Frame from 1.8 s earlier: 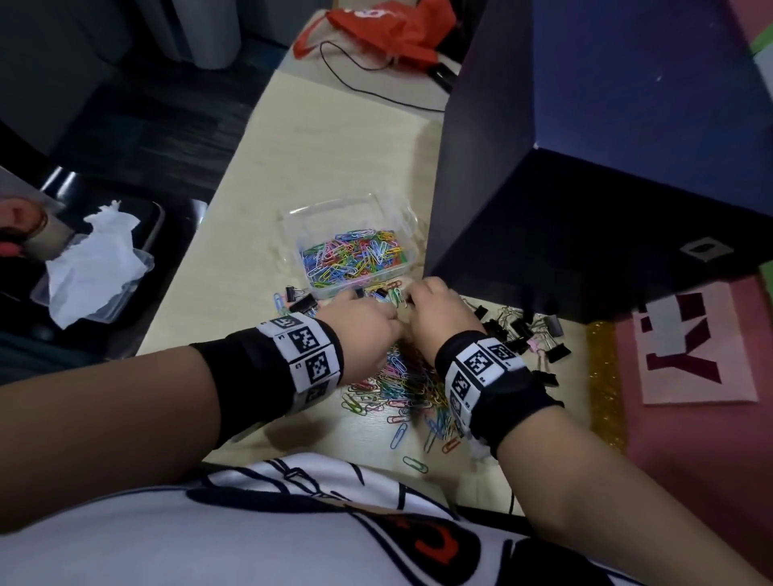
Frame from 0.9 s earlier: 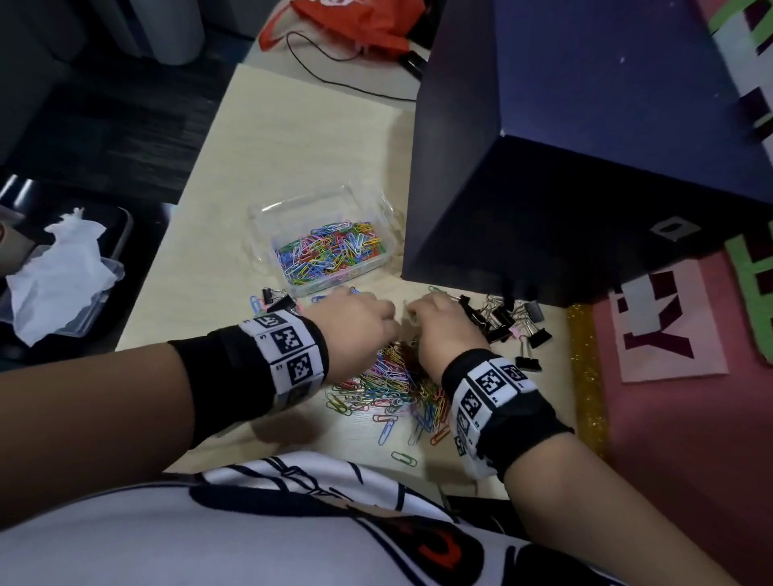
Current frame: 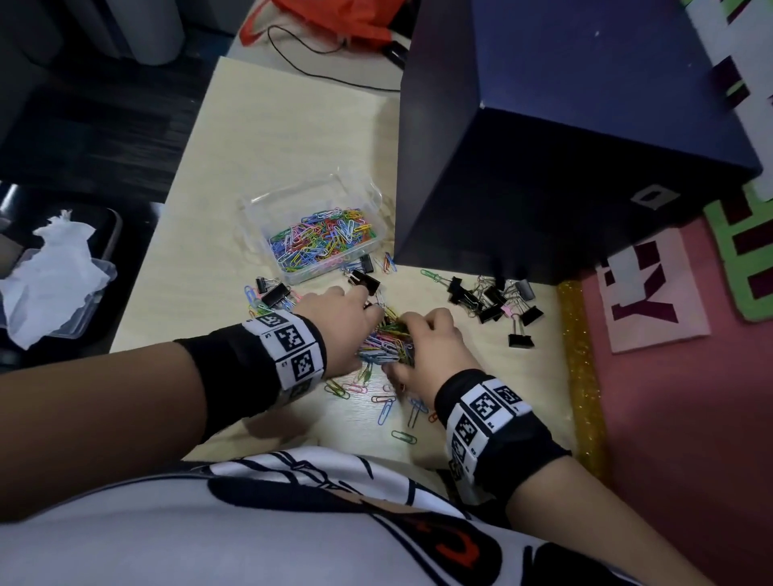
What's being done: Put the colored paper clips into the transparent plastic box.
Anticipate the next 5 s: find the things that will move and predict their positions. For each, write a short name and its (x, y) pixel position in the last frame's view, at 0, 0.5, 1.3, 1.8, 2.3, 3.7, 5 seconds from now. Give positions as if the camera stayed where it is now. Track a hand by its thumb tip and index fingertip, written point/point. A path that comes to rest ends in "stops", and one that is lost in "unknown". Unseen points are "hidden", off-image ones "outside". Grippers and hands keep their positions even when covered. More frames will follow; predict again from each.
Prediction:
bunch of colored paper clips: (386, 344) (395, 322) (349, 257) hidden hidden hidden hidden
bunch of colored paper clips: hidden hidden hidden hidden (387, 338) (396, 328) (339, 233)
left hand: (363, 357)/(372, 311) (374, 310)/(374, 297) (322, 276)/(322, 277) (353, 313)/(360, 304) (351, 319)/(376, 303) (381, 346)/(389, 321) (314, 266)/(335, 249)
right hand: (388, 363)/(401, 317) (422, 323)/(419, 315) (372, 255)/(368, 253) (399, 290)/(403, 277) (407, 364)/(421, 321) (413, 328)/(415, 324) (414, 331)/(397, 307)

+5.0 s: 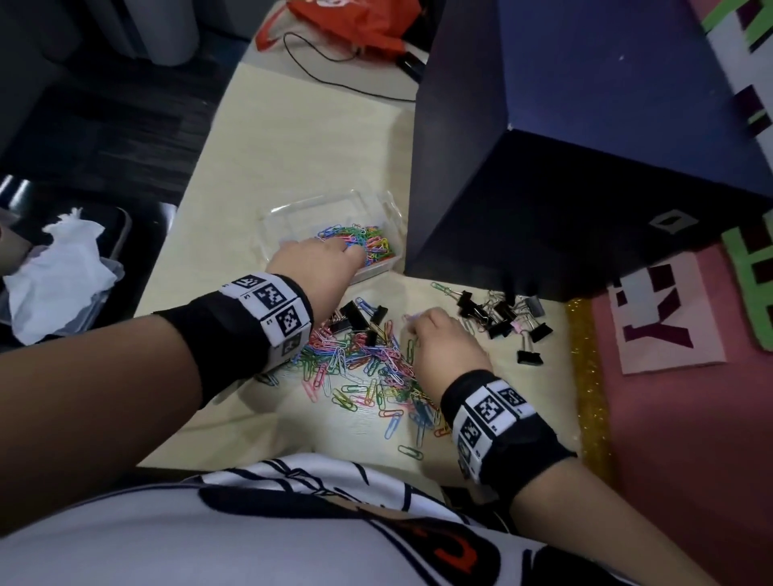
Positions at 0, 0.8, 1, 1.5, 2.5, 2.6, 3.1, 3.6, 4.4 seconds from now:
small black binder clip: (378, 314) (385, 334) hidden hidden (400, 281) stops
large black binder clip: (354, 317) hidden hidden hidden hidden hidden (410, 288) (424, 299) (424, 299)
small black binder clip: hidden hidden hidden hidden (391, 357) (391, 357) (391, 357) (391, 357) (489, 330)
left hand: (326, 276)/(347, 260) (373, 319)/(385, 309) (392, 320)/(389, 318) (353, 312)/(367, 308) (344, 319)/(367, 311) (347, 317)/(366, 310) (398, 292)/(409, 272) (355, 325)/(366, 311) (406, 283)/(409, 259)
right hand: (424, 345)/(407, 320) (448, 368)/(415, 344) (449, 355)/(425, 334) (430, 365)/(406, 341) (450, 370)/(424, 341) (445, 367)/(417, 341) (430, 350)/(418, 334) (410, 352)/(412, 343) (487, 340)/(501, 331)

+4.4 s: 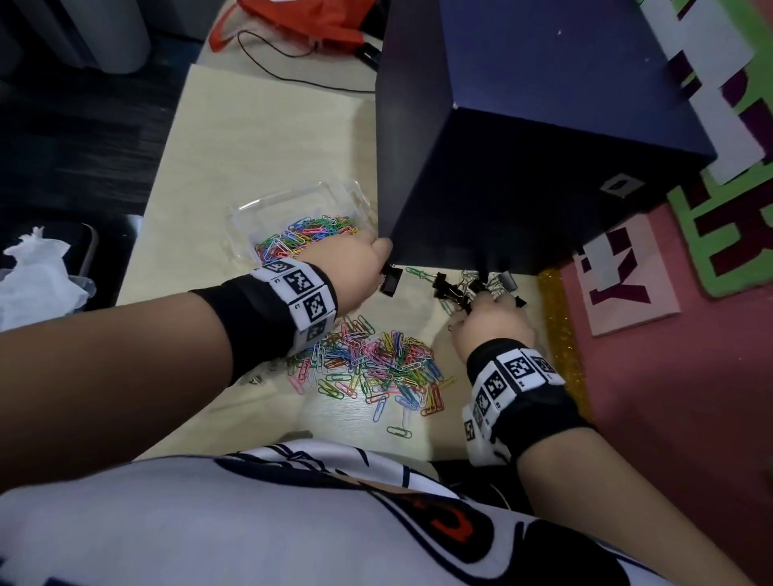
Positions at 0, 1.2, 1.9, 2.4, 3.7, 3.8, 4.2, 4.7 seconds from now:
small black binder clip: (465, 307) (423, 288) (423, 288) (423, 288) hidden hidden hidden hidden
left hand: (380, 269)/(380, 246) (383, 338)/(404, 306) (337, 327)/(357, 314) (256, 309)/(257, 290) (300, 314)/(303, 307) (307, 311)/(309, 307) (357, 287)/(363, 265) (249, 319)/(248, 300)
right hand: (464, 317)/(477, 307) (437, 349)/(406, 311) (426, 338)/(411, 324) (357, 329)/(339, 312) (385, 304)/(375, 296) (399, 303)/(391, 299) (430, 291)/(426, 280) (272, 372)/(248, 357)

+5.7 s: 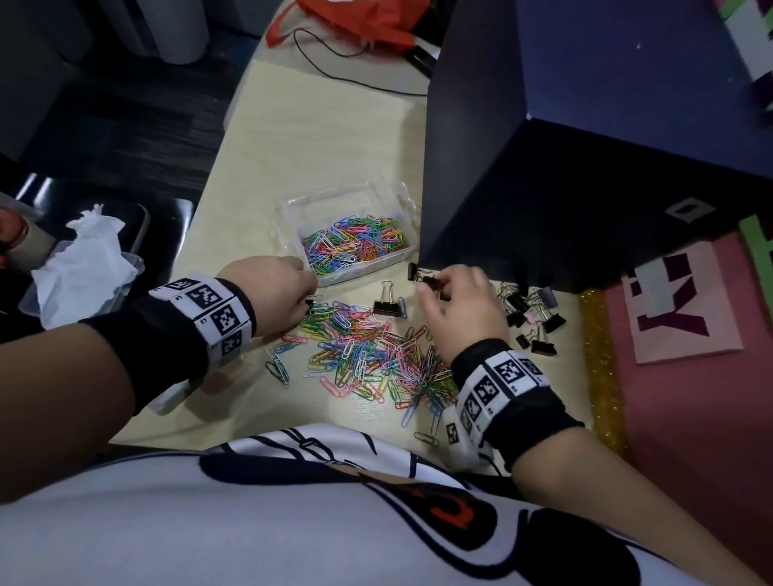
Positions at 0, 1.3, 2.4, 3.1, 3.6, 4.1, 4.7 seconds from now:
small black binder clip: (309, 304) hidden (403, 303) (446, 309) stops
left hand: (310, 299)/(308, 292) (335, 322)/(321, 308) (358, 315)/(373, 292) (302, 303)/(298, 289) (316, 332)/(314, 317) (286, 366)/(297, 332) (322, 335)/(341, 317)
right hand: (422, 282)/(438, 275) (421, 340)/(393, 304) (414, 309)/(410, 311) (466, 350)/(448, 325) (480, 375)/(474, 342) (445, 408)/(464, 364) (441, 370)/(432, 338)

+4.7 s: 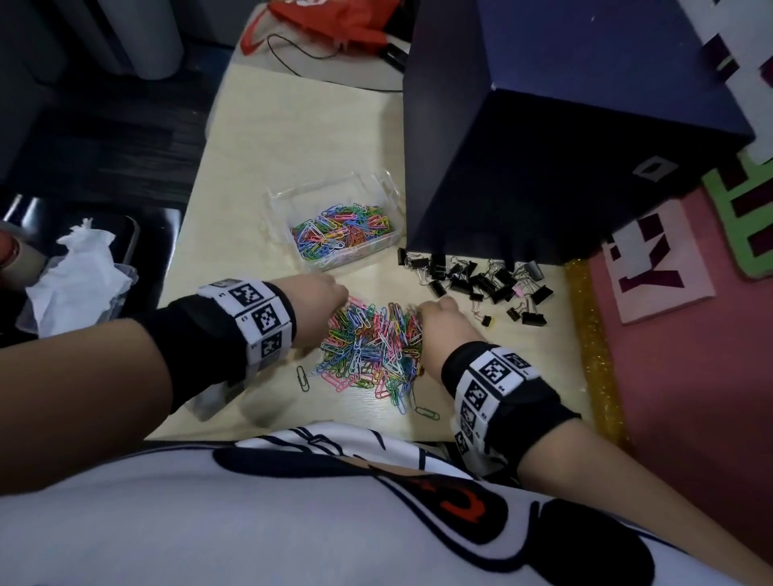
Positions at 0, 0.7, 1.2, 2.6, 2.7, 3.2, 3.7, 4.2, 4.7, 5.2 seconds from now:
bunch of colored paper clips: (372, 338) (358, 339) (365, 324) (349, 258) (347, 253) (347, 241) hidden hidden hidden hidden
bunch of colored paper clips: hidden hidden hidden (362, 323) (362, 323) (362, 323) (362, 323) (363, 326) (368, 301) (350, 241)
left hand: (318, 322)/(335, 304) (307, 336)/(333, 263) (339, 348)/(350, 301) (307, 272)/(314, 270) (312, 273)/(316, 265) (319, 283)/(326, 275) (329, 278)/(333, 254) (343, 340)/(363, 284) (351, 298)/(345, 288) (326, 252)/(332, 226)
right hand: (435, 345)/(425, 317) (390, 320)/(393, 289) (372, 354)/(385, 303) (378, 286)/(371, 266) (366, 265)/(357, 243) (391, 271)/(367, 266) (388, 271)/(370, 252) (357, 364)/(375, 294) (398, 297)/(388, 293) (375, 255)/(374, 233)

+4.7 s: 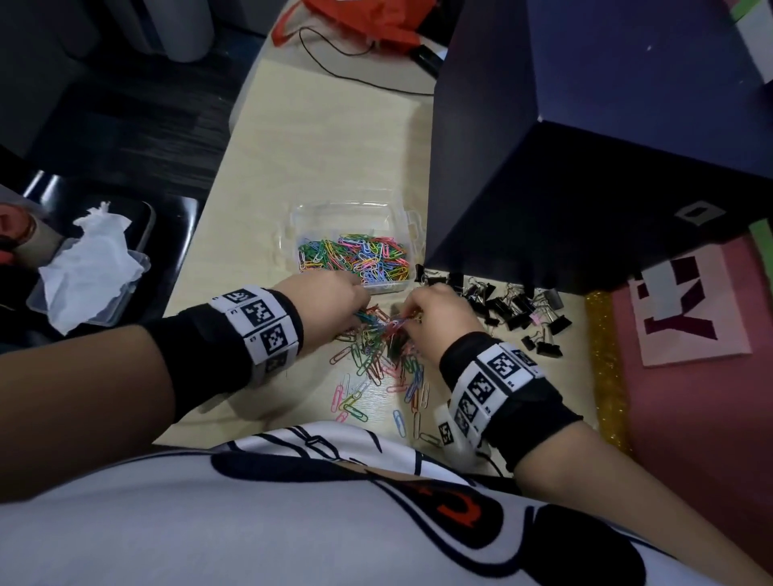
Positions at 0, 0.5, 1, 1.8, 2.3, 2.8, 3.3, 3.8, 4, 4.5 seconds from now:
bunch of colored paper clips: (380, 321) (367, 258) hidden hidden hidden hidden hidden hidden hidden hidden
bunch of colored paper clips: hidden (379, 335) (376, 335) (373, 256) hidden hidden hidden hidden hidden hidden
bunch of colored paper clips: hidden hidden hidden (380, 332) (380, 332) (392, 342) (385, 334) (384, 324) (386, 292) (375, 261)
left hand: (363, 315)/(357, 303) (342, 266)/(350, 239) (356, 367)/(360, 315) (362, 256)/(358, 239) (336, 400)/(340, 335) (365, 356)/(356, 317) (356, 363)/(356, 320) (357, 324)/(349, 316) (357, 295)/(355, 285) (348, 290)/(353, 267)
right hand: (411, 318)/(401, 312) (392, 274)/(393, 250) (384, 351)/(384, 317) (387, 279)/(394, 245) (430, 436)/(442, 425) (428, 372)/(437, 360) (374, 373)/(411, 290) (415, 329)/(400, 312) (408, 307)/(402, 292) (401, 289)/(411, 261)

